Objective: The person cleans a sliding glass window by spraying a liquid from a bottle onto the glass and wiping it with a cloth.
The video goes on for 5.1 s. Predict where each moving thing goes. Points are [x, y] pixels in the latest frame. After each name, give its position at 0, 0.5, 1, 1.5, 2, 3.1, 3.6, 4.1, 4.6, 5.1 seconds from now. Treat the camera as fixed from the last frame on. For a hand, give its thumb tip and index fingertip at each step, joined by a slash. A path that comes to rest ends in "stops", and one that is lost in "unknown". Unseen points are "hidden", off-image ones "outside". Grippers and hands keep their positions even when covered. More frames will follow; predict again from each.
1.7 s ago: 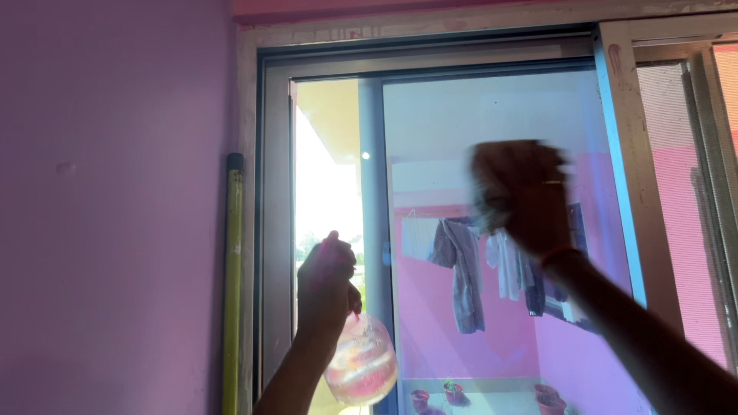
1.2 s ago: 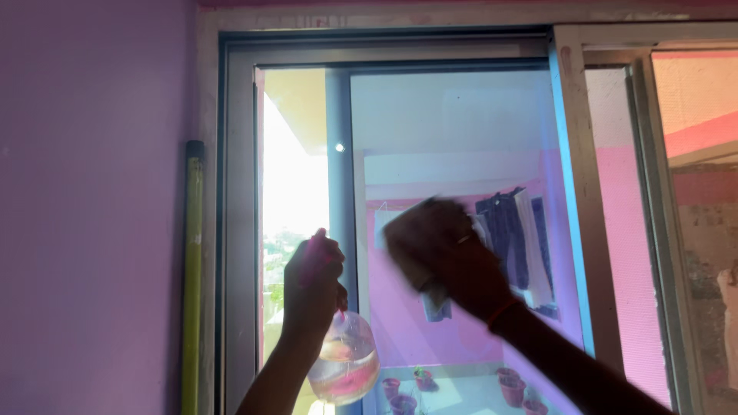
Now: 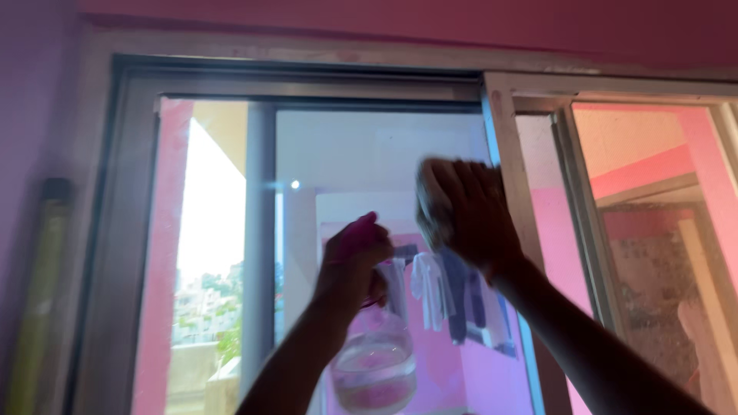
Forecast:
clear spray bottle with pink trigger: [371, 340] [355, 346] [364, 393] outside outside outside outside outside outside outside
grey cleaning cloth: [454, 201] [442, 216] [459, 255] [461, 248] [480, 262] [459, 403] outside outside [277, 375] [332, 298]
left hand: [387, 248]/[383, 222] [374, 256]/[370, 228] [381, 311]/[379, 303] [393, 335]/[393, 310] [400, 361]/[400, 333] [368, 402]/[374, 357] outside/[246, 394] outside outside outside
right hand: [436, 214]/[439, 163] [420, 229]/[430, 176] [436, 269]/[445, 219] [433, 272]/[450, 220] [460, 287]/[467, 235] outside/[448, 364] outside/[324, 385] outside [250, 406]/[233, 371] [302, 310]/[307, 281]

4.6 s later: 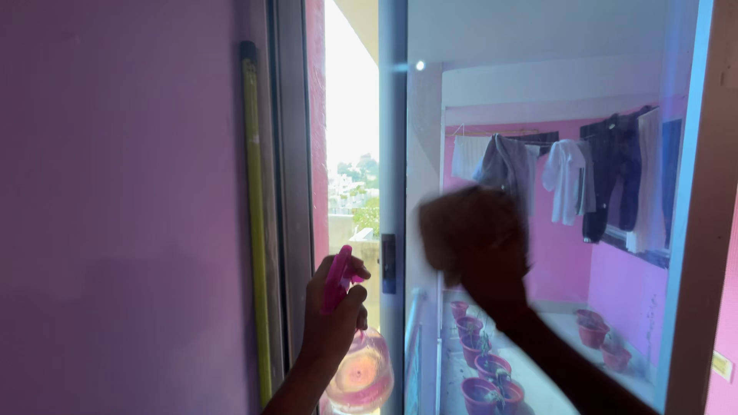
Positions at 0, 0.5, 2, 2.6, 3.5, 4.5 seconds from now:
clear spray bottle with pink trigger: [355, 348] [325, 346] [308, 347] [309, 341] [344, 347] [402, 381]
grey cleaning cloth: [466, 231] [516, 166] [354, 237] [366, 239] [400, 289] [591, 251]
left hand: [361, 292]/[361, 266] [327, 293]/[328, 262] [311, 291]/[303, 253] [306, 286]/[296, 251] [345, 290]/[342, 251] [412, 319]/[409, 301]
right hand: [440, 254]/[430, 223] [482, 178]/[488, 149] [341, 232]/[324, 213] [351, 246]/[334, 228] [393, 304]/[372, 288] [548, 278]/[546, 246]

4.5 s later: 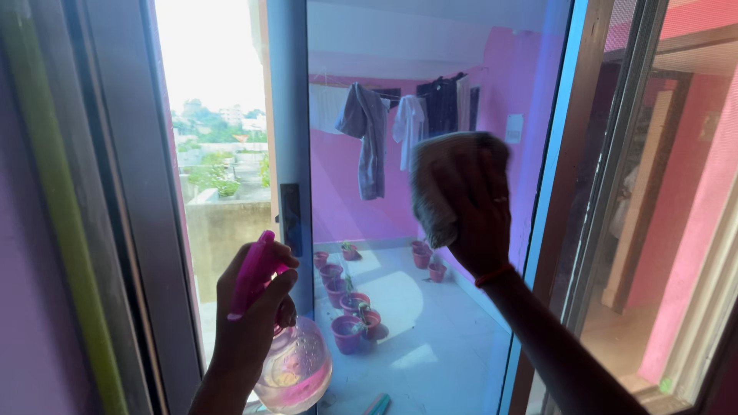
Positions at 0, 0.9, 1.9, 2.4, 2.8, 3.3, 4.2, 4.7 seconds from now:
clear spray bottle with pink trigger: [288, 344] [357, 349] [359, 378] [332, 384] [324, 384] [348, 400] outside outside
grey cleaning cloth: [454, 184] [414, 312] [466, 246] [476, 251] [407, 331] [423, 371] [480, 359] [481, 355]
left hand: [293, 275]/[287, 257] [362, 280]/[350, 242] [358, 311]/[350, 282] [334, 323]/[327, 297] [328, 327]/[322, 300] [350, 357]/[343, 330] [403, 413]/[393, 397] outside
right hand: [419, 213]/[419, 183] [408, 316]/[400, 295] [442, 267]/[447, 236] [459, 271]/[457, 241] [404, 352]/[387, 336] [425, 382]/[408, 364] [470, 380]/[462, 361] [466, 374]/[458, 362]

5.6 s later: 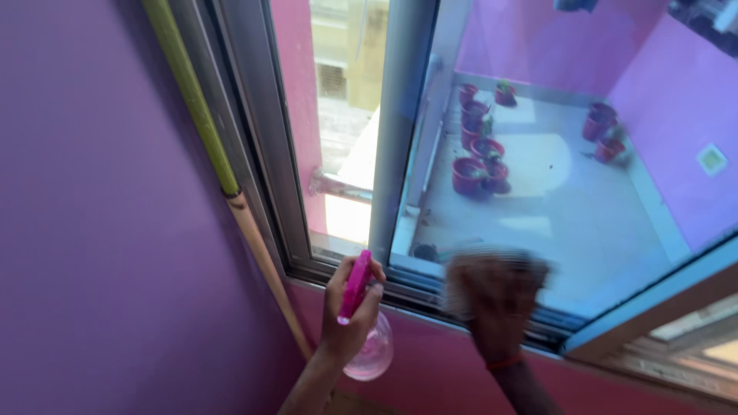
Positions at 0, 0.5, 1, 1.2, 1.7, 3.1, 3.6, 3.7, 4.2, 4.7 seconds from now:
clear spray bottle with pink trigger: [367, 330] [413, 362] [424, 357] [408, 338] [380, 322] [294, 318] [269, 312] [266, 315] [264, 310] [257, 306]
grey cleaning cloth: [494, 284] [566, 335] [587, 360] [596, 307] [453, 291] [376, 274] [349, 258] [346, 268] [334, 250] [328, 210]
left hand: [378, 289]/[377, 275] [438, 326]/[435, 316] [454, 306]/[452, 304] [431, 292]/[427, 286] [395, 276]/[388, 267] [308, 280]/[304, 264] [287, 276]/[285, 260] [285, 275]/[281, 257] [283, 274]/[279, 258] [276, 271]/[271, 255]
right hand: [481, 289]/[472, 267] [546, 338]/[578, 318] [580, 366]/[610, 350] [567, 311]/[621, 294] [447, 307]/[427, 290] [370, 291]/[350, 272] [355, 272]/[326, 256] [346, 280]/[318, 265] [325, 268]/[308, 252] [316, 230]/[300, 209]

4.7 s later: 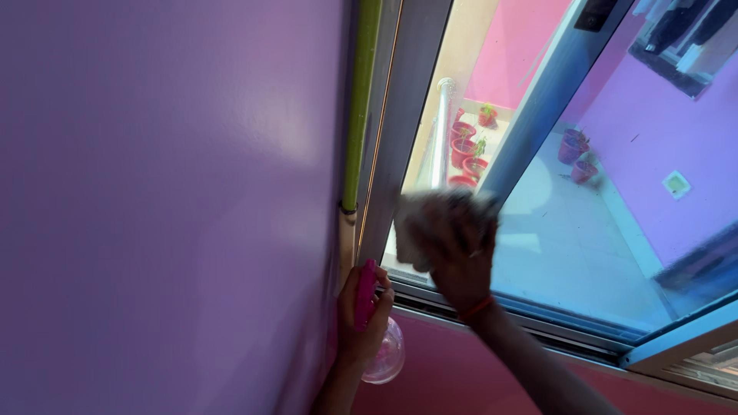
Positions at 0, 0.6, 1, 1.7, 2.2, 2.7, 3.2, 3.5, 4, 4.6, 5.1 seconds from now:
clear spray bottle with pink trigger: [378, 332] [362, 339] [367, 338] [406, 326] [444, 308] [416, 307] [391, 307] [384, 311] [377, 325] [379, 273] [384, 263]
grey cleaning cloth: [444, 227] [440, 217] [428, 268] [468, 297] [569, 306] [532, 178] [450, 220] [445, 215] [455, 192] [482, 147] [515, 121]
left hand: [391, 293]/[386, 276] [374, 300]/[370, 281] [378, 295]/[373, 278] [413, 300]/[413, 283] [443, 267]/[443, 261] [416, 270]/[411, 260] [393, 270]/[389, 261] [390, 270]/[388, 261] [387, 283]/[383, 269] [394, 228]/[386, 210] [399, 215]/[389, 187]
right hand: [425, 248]/[416, 226] [418, 239]/[408, 214] [424, 275]/[407, 257] [449, 313]/[464, 288] [534, 294]/[568, 272] [499, 217]/[501, 187] [435, 241]/[420, 219] [432, 237]/[413, 204] [432, 224]/[423, 186] [449, 179]/[448, 139] [479, 160]/[472, 119]

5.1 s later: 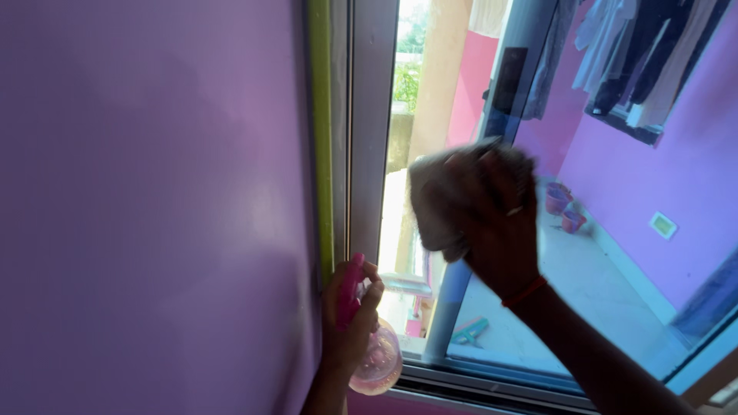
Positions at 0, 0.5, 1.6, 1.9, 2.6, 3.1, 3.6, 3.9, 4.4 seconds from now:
clear spray bottle with pink trigger: [369, 337] [375, 311] [377, 281] [379, 272] [358, 275] [359, 252] [332, 243] [334, 244] [314, 228]
grey cleaning cloth: [467, 196] [443, 201] [430, 213] [563, 73] [490, 69] [540, 13] [447, 104] [484, 25] outside
left hand: [379, 288]/[367, 263] [379, 262]/[365, 236] [375, 222]/[368, 215] [379, 215]/[369, 202] [361, 215]/[352, 207] [374, 174]/[363, 161] [338, 154]/[325, 142] [344, 155]/[317, 118] [314, 126]/[307, 127]
right hand: [444, 231]/[430, 198] [427, 230]/[407, 207] [422, 234]/[400, 217] [509, 107]/[530, 61] [454, 98]/[469, 42] [477, 67]/[505, 1] [439, 130]/[425, 86] [447, 74]/[448, 14] [480, 11]/outside

